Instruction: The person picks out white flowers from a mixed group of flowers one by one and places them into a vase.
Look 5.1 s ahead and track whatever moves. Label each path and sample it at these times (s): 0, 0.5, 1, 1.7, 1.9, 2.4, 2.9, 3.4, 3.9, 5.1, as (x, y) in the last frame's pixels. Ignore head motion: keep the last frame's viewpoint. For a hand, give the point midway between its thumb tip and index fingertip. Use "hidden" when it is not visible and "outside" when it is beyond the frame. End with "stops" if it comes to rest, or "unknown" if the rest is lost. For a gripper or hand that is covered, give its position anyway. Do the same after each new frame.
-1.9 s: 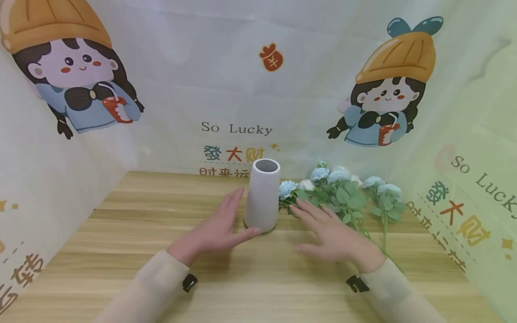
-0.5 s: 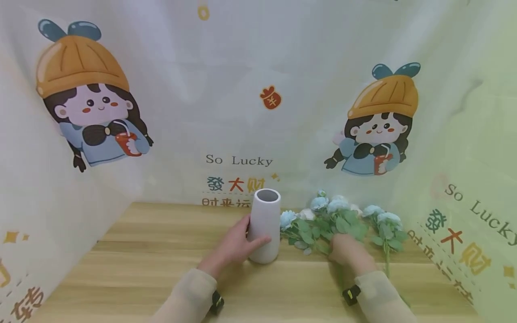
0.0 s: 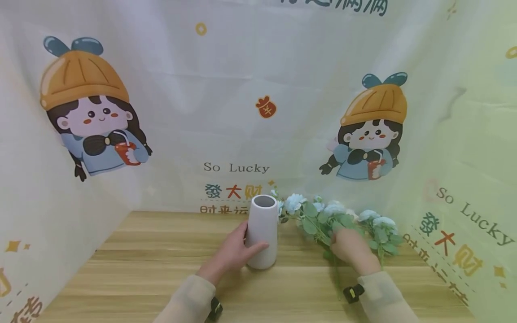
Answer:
light blue flower sprig: (313, 224) (317, 198) (296, 237) (289, 246) stops
light blue flower sprig: (339, 218) (339, 218) (339, 218) (340, 229) (340, 228) (334, 223) (307, 225) (309, 239) stops
right hand: (326, 239) (314, 218) (293, 250) (335, 246) (337, 248) (331, 235) (305, 233) (329, 235) (341, 248) (332, 240)

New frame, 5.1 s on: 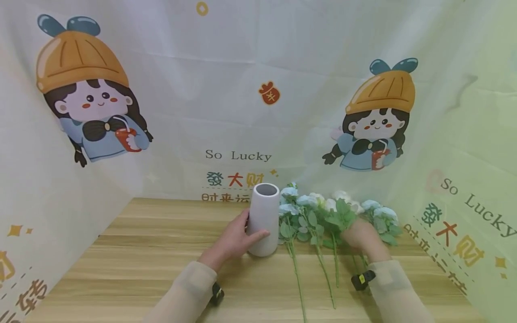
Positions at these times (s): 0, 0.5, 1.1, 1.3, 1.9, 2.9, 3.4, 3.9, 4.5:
white rose with leafy stem: (339, 217) (334, 204) (331, 175) (331, 169) (328, 158) (337, 129) (323, 133) (282, 152) (266, 162)
right hand: (333, 230) (332, 223) (326, 200) (322, 193) (317, 181) (306, 152) (290, 156) (270, 171) (262, 183)

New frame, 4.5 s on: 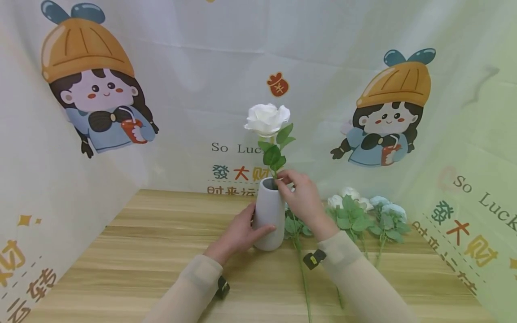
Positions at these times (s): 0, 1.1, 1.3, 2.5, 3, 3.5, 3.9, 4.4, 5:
white rose with leafy stem: (273, 156) (256, 160) stops
white rose with leafy stem: (340, 220) (340, 220) (340, 220) (340, 220) (338, 218) (336, 212) (334, 204) (333, 192) (333, 184)
right hand: (269, 178) (289, 193) (294, 199) (328, 233) (332, 231) (334, 225) (332, 220) (327, 204) (325, 199)

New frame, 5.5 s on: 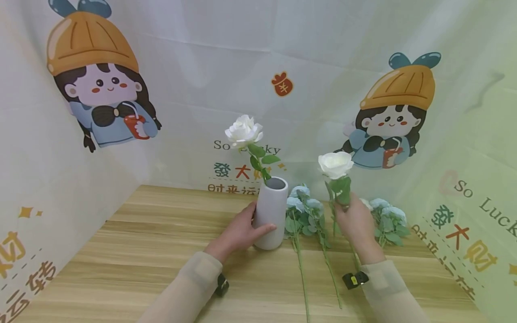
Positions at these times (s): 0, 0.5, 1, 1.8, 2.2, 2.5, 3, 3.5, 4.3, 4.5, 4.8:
white rose with leafy stem: (337, 188) (339, 190) (341, 186) (341, 164) (345, 165) (335, 168) (311, 166) (288, 164) (280, 178) (275, 182) (275, 180)
right hand: (326, 199) (325, 200) (326, 192) (316, 169) (315, 166) (307, 167) (287, 172) (278, 178) (274, 182) (270, 186) (270, 192)

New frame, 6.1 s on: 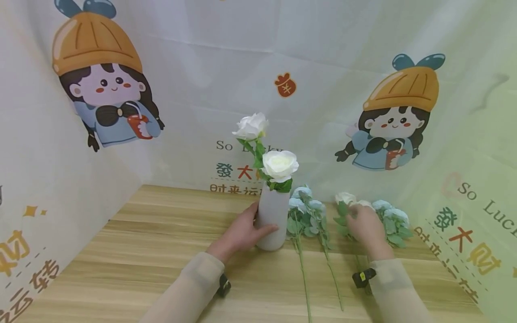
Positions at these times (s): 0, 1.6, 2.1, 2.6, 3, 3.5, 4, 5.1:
white rose with leafy stem: (347, 218) (344, 211) (341, 203) (341, 191) (338, 184) (338, 179) (337, 176) (341, 160)
right hand: (336, 211) (335, 225) (339, 224) (335, 215) (329, 205) (327, 201) (326, 200) (321, 186)

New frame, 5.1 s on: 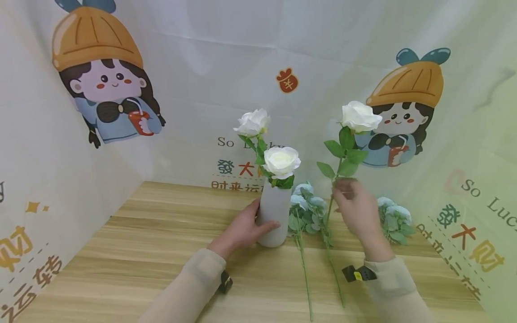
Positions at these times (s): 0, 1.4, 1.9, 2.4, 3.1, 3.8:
white rose with leafy stem: (343, 157) (359, 127) (316, 134) (283, 135) (277, 141) (277, 141)
right hand: (323, 183) (310, 153) (290, 161) (283, 171) (290, 175) (310, 184)

